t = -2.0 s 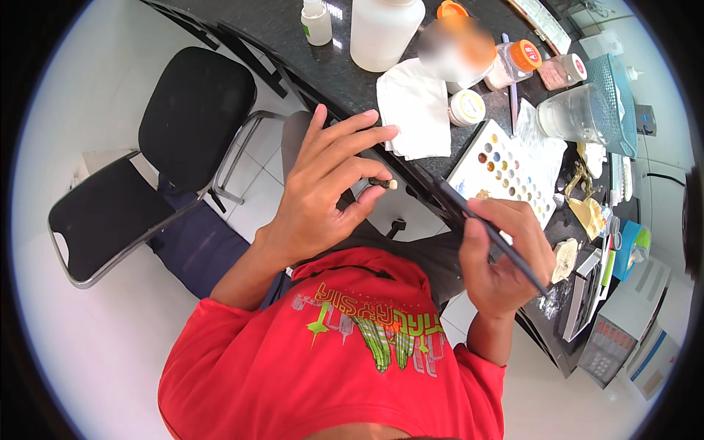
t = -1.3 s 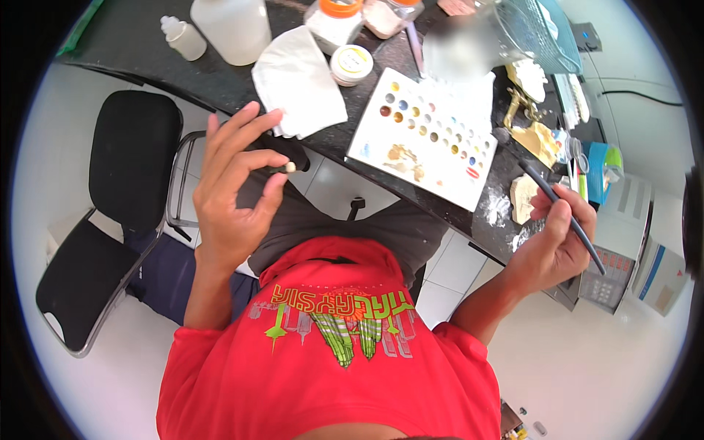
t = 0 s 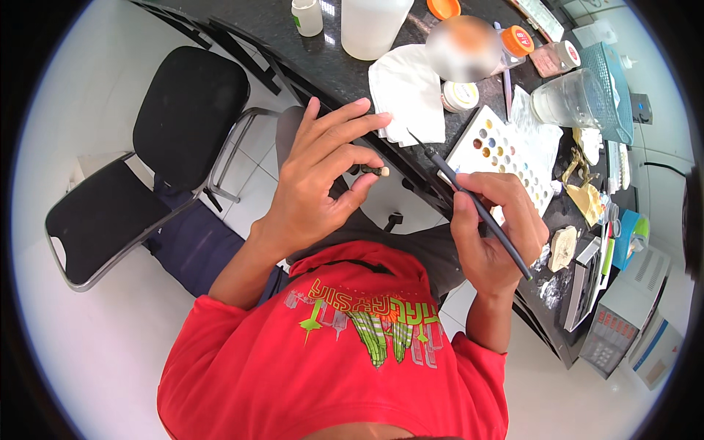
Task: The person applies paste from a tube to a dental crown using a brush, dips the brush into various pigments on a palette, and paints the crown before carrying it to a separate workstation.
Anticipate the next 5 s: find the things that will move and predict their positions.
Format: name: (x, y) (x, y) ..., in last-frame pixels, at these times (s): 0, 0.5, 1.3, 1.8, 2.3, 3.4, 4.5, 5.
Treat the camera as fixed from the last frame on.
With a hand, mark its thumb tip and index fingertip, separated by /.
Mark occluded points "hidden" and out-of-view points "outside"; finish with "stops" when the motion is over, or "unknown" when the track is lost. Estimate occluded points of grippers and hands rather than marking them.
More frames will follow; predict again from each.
dark blue fine-tipped brush: (474, 201) (487, 207) (568, 285) (586, 255) (581, 243) (556, 279) stops
dental crown on a dark holder: (381, 170) (380, 172) (447, 243) (468, 246) (488, 248) (498, 244) hidden (495, 246)
left hand: (367, 175)/(372, 167) (365, 174)/(372, 167) (436, 238)/(450, 233) (471, 244)/(489, 242) (475, 243)/(489, 244) (486, 246)/(492, 240) unknown
right hand: (464, 197)/(473, 181) (494, 198)/(492, 190) (569, 270)/(570, 258) (571, 231)/(575, 225) (558, 212)/(563, 213) (542, 254)/(548, 253) (538, 251)/(545, 250) (536, 252)/(543, 251)

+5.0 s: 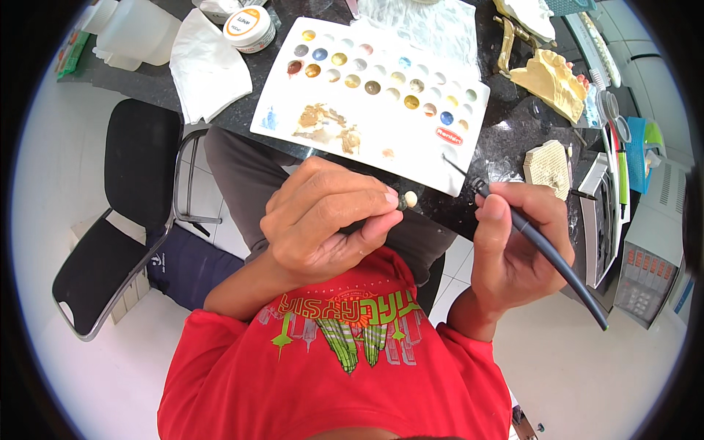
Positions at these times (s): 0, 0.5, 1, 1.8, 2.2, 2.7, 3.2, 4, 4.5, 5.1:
dark blue fine-tipped brush: (528, 228) (527, 231) (540, 245) (491, 263) (491, 261) (493, 264) (488, 266) (481, 267) (484, 275) (482, 276)
right hand: (487, 192)/(500, 188) (489, 195)/(503, 190) (511, 224)/(527, 212) (462, 243)/(485, 232) (461, 239)/(485, 230) (461, 248)/(490, 234) (459, 250)/(481, 241) (453, 247)/(475, 241) (456, 249)/(475, 245) (455, 253)/(475, 246)

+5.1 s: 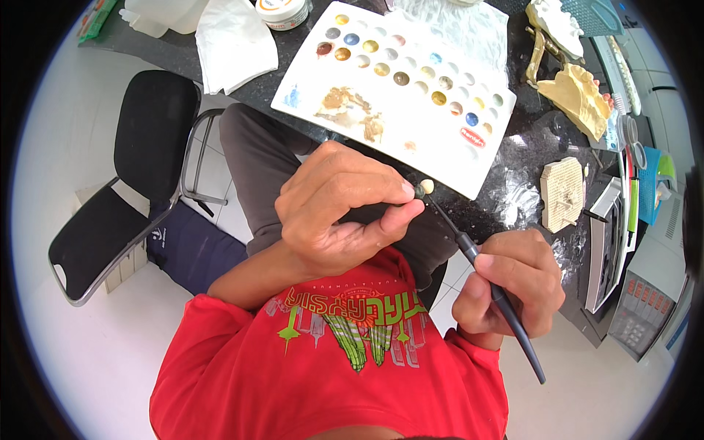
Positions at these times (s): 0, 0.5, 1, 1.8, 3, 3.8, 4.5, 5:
dark blue fine-tipped brush: (491, 284) (493, 278) (495, 279) (510, 277) (493, 275) (479, 283) (520, 279) (553, 245)
dental crown on a dark holder: (424, 188) (423, 189) (421, 189) (422, 195) (393, 191) (392, 191) (391, 190) (380, 194)
left hand: (415, 194)/(402, 190) (412, 195)/(401, 189) (411, 196)/(399, 190) (412, 194)/(399, 195) (383, 193)/(368, 179) (386, 195)/(368, 180) (382, 192)/(367, 179) (367, 204)/(362, 188)
right hand: (465, 258)/(488, 252) (464, 256)/(489, 248) (466, 257)/(493, 251) (484, 261)/(515, 250) (468, 271)/(500, 262) (448, 263)/(479, 262) (487, 272)/(514, 266) (529, 217)/(544, 207)

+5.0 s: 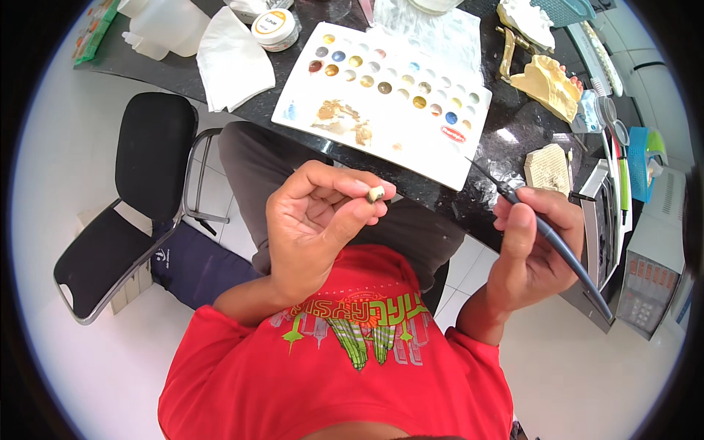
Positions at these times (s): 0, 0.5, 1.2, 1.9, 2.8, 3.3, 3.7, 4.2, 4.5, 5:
dark blue fine-tipped brush: (541, 225) (529, 228) (522, 230) (515, 253) (486, 253) (485, 253) (557, 209) (536, 163) (553, 181) (529, 230)
dental crown on a dark holder: (375, 194) (379, 196) (384, 200) (410, 187) (412, 180) (410, 181) (401, 195) (404, 194) (408, 199) (415, 192)
left hand: (365, 204)/(359, 189) (372, 207)/(359, 190) (369, 201)/(363, 194) (389, 199)/(392, 193) (392, 204)/(398, 192) (392, 205)/(398, 194) (376, 205)/(389, 198) (387, 208)/(385, 194) (391, 209)/(386, 196) (399, 202)/(395, 193)
right hand: (515, 202)/(529, 192) (497, 199)/(510, 191) (489, 200)/(503, 191) (486, 235)/(507, 224) (460, 237)/(478, 217) (452, 231)/(475, 218) (524, 193)/(537, 175) (491, 140)/(502, 124) (516, 158)/(528, 146) (496, 201)/(505, 187)

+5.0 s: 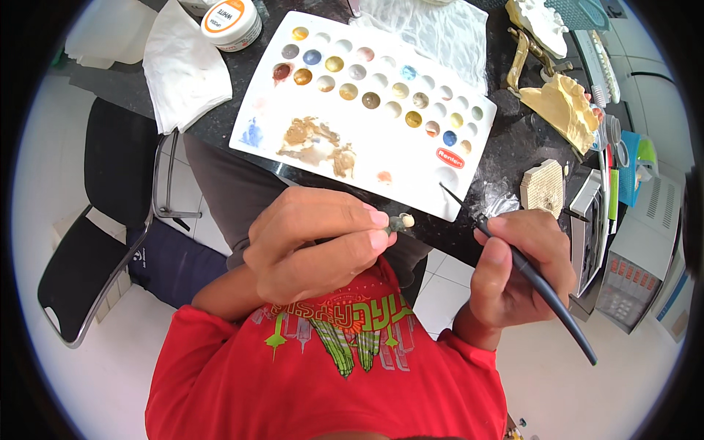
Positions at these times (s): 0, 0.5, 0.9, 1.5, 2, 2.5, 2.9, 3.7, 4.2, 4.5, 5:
dark blue fine-tipped brush: (524, 267) (525, 264) (490, 290) (493, 290) (486, 289) (485, 295) (480, 294) (475, 295) stops
right hand: (491, 232)/(502, 219) (498, 239)/(509, 223) (457, 276)/(483, 259) (464, 279)/(487, 264) (452, 275)/(480, 262) (453, 280)/(481, 269) (452, 287)/(474, 267) (450, 286)/(468, 265) (444, 278)/(466, 267) (442, 280)/(464, 270) (437, 282)/(466, 275)

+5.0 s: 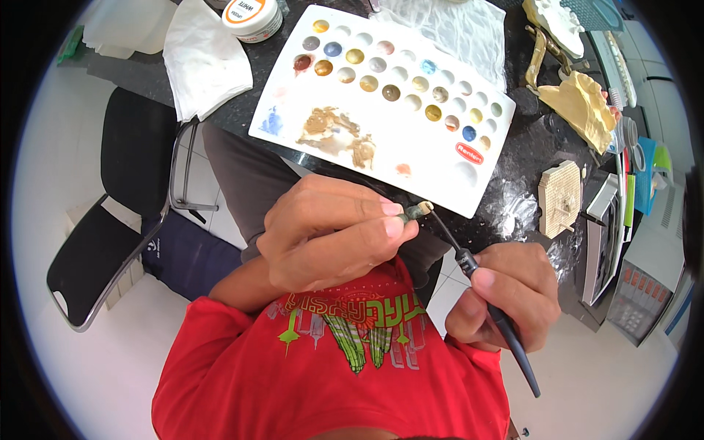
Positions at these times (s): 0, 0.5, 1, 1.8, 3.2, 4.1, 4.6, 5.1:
dark blue fine-tipped brush: (487, 296) (493, 299) (491, 302) (497, 304) (506, 292) stops
right hand: (451, 279)/(480, 273) (457, 281)/(487, 275) (455, 285)/(483, 278) (462, 284)/(491, 278) (477, 278)/(501, 262) (473, 277)/(502, 266) (470, 275)/(499, 264) (475, 294)/(497, 265)

